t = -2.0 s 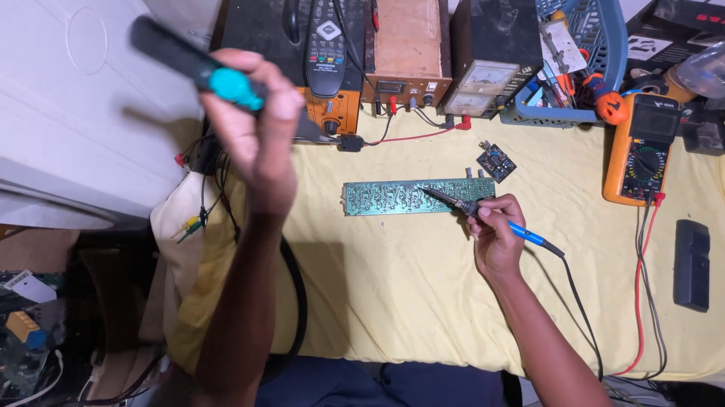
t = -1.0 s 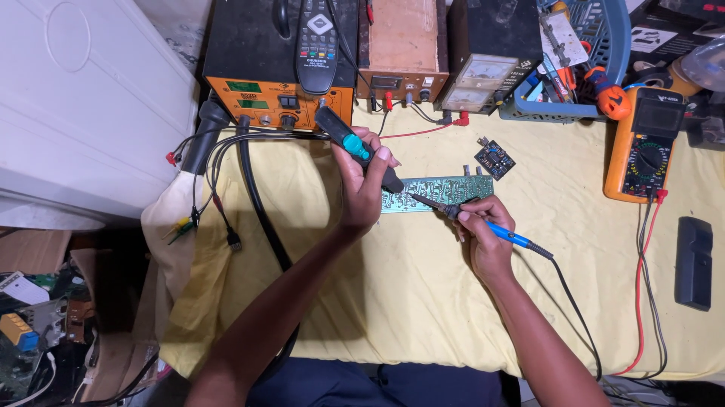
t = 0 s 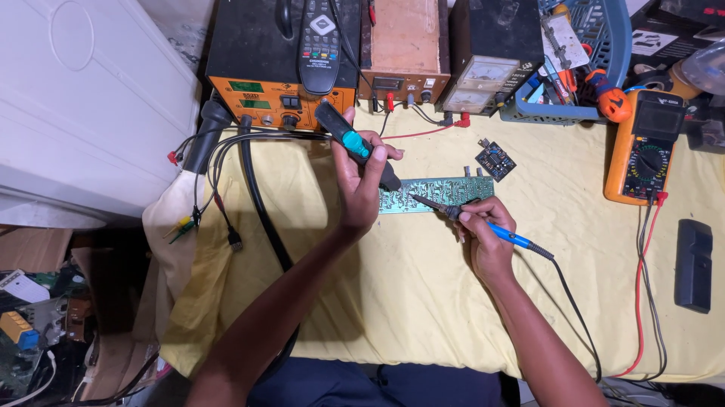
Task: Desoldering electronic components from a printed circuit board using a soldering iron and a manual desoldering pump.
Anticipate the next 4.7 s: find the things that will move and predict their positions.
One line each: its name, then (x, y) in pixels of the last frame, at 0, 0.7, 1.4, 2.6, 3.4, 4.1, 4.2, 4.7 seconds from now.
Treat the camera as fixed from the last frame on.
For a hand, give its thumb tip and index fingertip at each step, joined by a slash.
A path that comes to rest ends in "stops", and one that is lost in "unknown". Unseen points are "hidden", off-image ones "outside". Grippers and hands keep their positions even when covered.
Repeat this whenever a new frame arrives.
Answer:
black and teal desoldering pump: (358, 146) (364, 151) (369, 152) (34, 98) (271, 96) (361, 150) stops
blue-handled soldering iron: (481, 225) (482, 224) (481, 224) (505, 214) (496, 218) (485, 221) stops
left hand: (378, 147)/(363, 123) (377, 155)/(373, 133) (383, 157)/(381, 136) outside/(40, 73) (304, 100)/(279, 76) (378, 150)/(371, 135) stops
right hand: (464, 214)/(465, 211) (463, 215)/(466, 211) (462, 214)/(465, 212) (495, 204)/(500, 205) (483, 208)/(488, 207) (465, 211)/(467, 207) stops

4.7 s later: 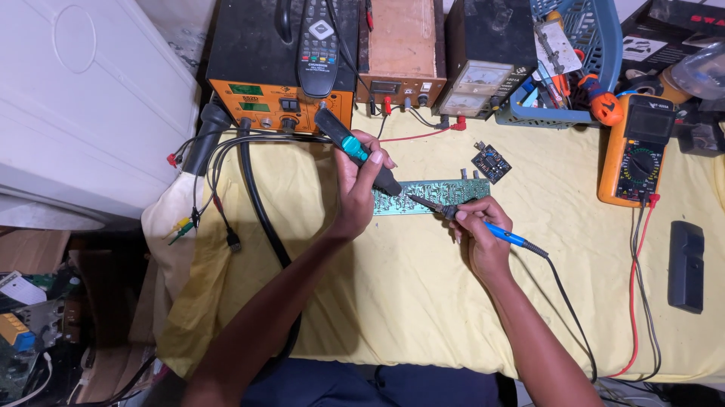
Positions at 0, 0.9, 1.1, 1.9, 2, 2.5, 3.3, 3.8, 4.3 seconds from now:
left hand: (376, 153)/(368, 137) (369, 152)/(359, 128) (371, 154)/(357, 124) (368, 152)/(355, 124) (368, 152)/(355, 124) (369, 153)/(357, 126) (369, 155)/(368, 143) (373, 156)/(373, 145) (385, 160)/(385, 148)

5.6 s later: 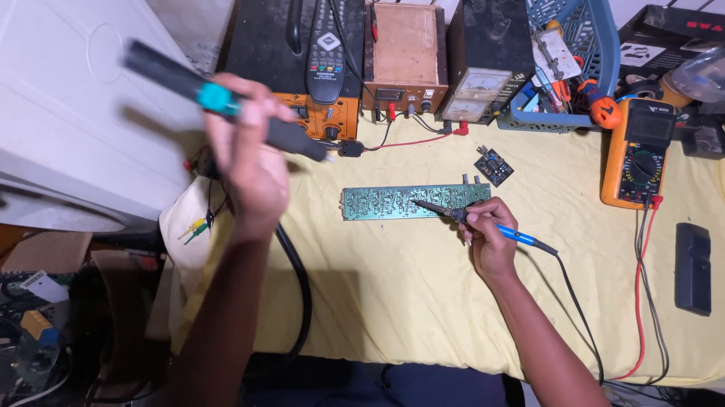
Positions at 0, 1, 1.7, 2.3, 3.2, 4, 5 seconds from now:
black and teal desoldering pump: (232, 105) (348, 160) stops
left hand: (251, 113)/(248, 97) (370, 165)/(356, 149) (371, 166)/(357, 149) (371, 167)/(357, 150) (371, 167)/(357, 150) (371, 166)/(358, 150) (366, 158)/(357, 140)
right hand: (470, 218)/(475, 217) (461, 218)/(462, 215) stops

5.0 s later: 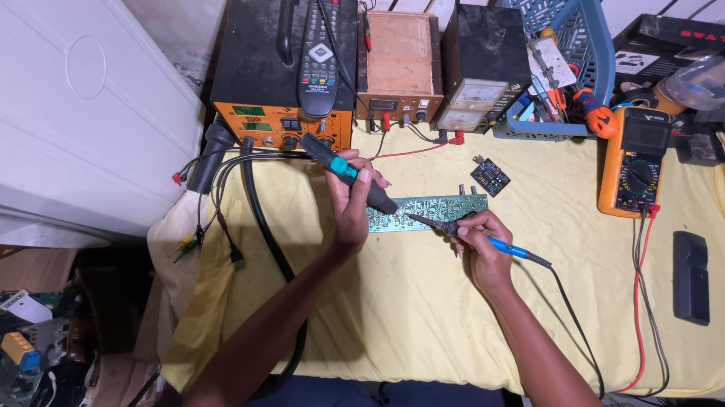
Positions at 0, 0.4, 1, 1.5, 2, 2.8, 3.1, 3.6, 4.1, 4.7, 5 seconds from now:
black and teal desoldering pump: (349, 174) (349, 175) (360, 175) (360, 177) (369, 182) (236, 142) (61, 146) (321, 161) (344, 174) stops
left hand: (362, 172)/(354, 152) (357, 173)/(354, 156) (369, 172)/(371, 160) (369, 175)/(372, 166) (380, 180)/(384, 173) (212, 147)/(253, 131) (25, 126)/(58, 116) (341, 157)/(310, 131) (360, 170)/(340, 151) stops
right hand: (461, 230)/(461, 225) (460, 229)/(461, 225) (461, 228)/(460, 224) (461, 228)/(461, 224) (461, 228)/(461, 224) (482, 224)/(483, 221) (482, 223)/(482, 223) (467, 227)/(466, 224) stops

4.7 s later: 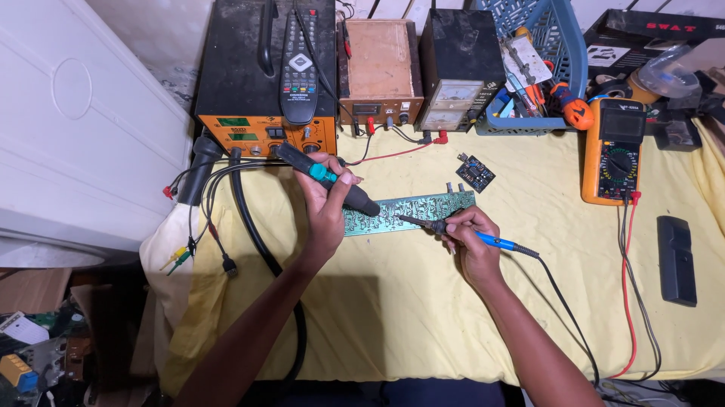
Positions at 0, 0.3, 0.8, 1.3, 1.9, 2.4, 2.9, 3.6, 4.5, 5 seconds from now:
black and teal desoldering pump: (328, 180) (329, 180) (328, 181) (330, 181) (335, 172) (350, 170) (352, 172) (358, 174) (98, 124) (49, 128)
left hand: (346, 174)/(325, 157) (348, 175)/(326, 157) (348, 175)/(327, 159) (348, 176)/(326, 159) (345, 165)/(325, 139) (363, 165)/(346, 146) (366, 169)/(349, 149) (374, 173)/(359, 154) (41, 133)/(140, 121) (45, 118)/(67, 101)
right hand: (449, 224)/(449, 221) (450, 225)/(450, 221) (450, 225)/(449, 221) (449, 225)/(450, 221) (450, 225)/(450, 222) (450, 226)/(449, 223) (450, 225)/(449, 223) (450, 226)/(450, 223) (474, 221)/(476, 220) (473, 221)/(476, 219)

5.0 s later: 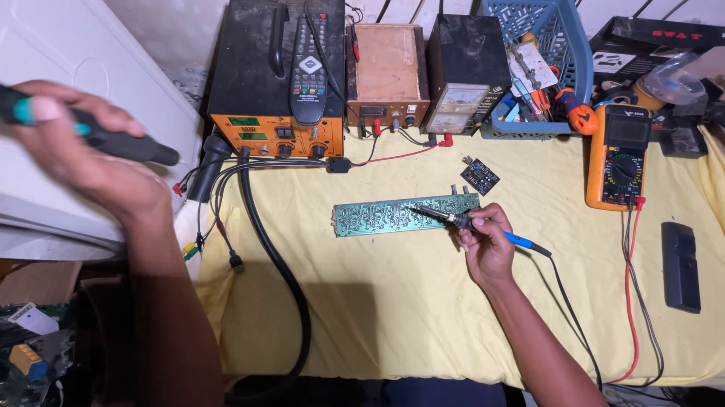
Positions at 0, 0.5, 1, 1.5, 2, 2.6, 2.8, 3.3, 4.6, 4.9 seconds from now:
black and teal desoldering pump: (68, 122) (357, 211) (362, 211) (359, 209) (359, 207) (358, 207) (358, 206) (359, 206) (358, 203) (358, 166)
left hand: (65, 113)/(86, 97) (367, 237)/(363, 203) (370, 229)/(368, 201) (368, 226)/(365, 195) (369, 228)/(366, 194) (369, 228)/(367, 194) (369, 228)/(367, 194) (369, 227)/(366, 193) (369, 226)/(368, 185) (376, 173)/(374, 162)
right hand: (475, 222)/(478, 221) (469, 226)/(469, 222) (467, 228)/(466, 224) (465, 226)/(465, 223) (458, 226)/(458, 222) stops

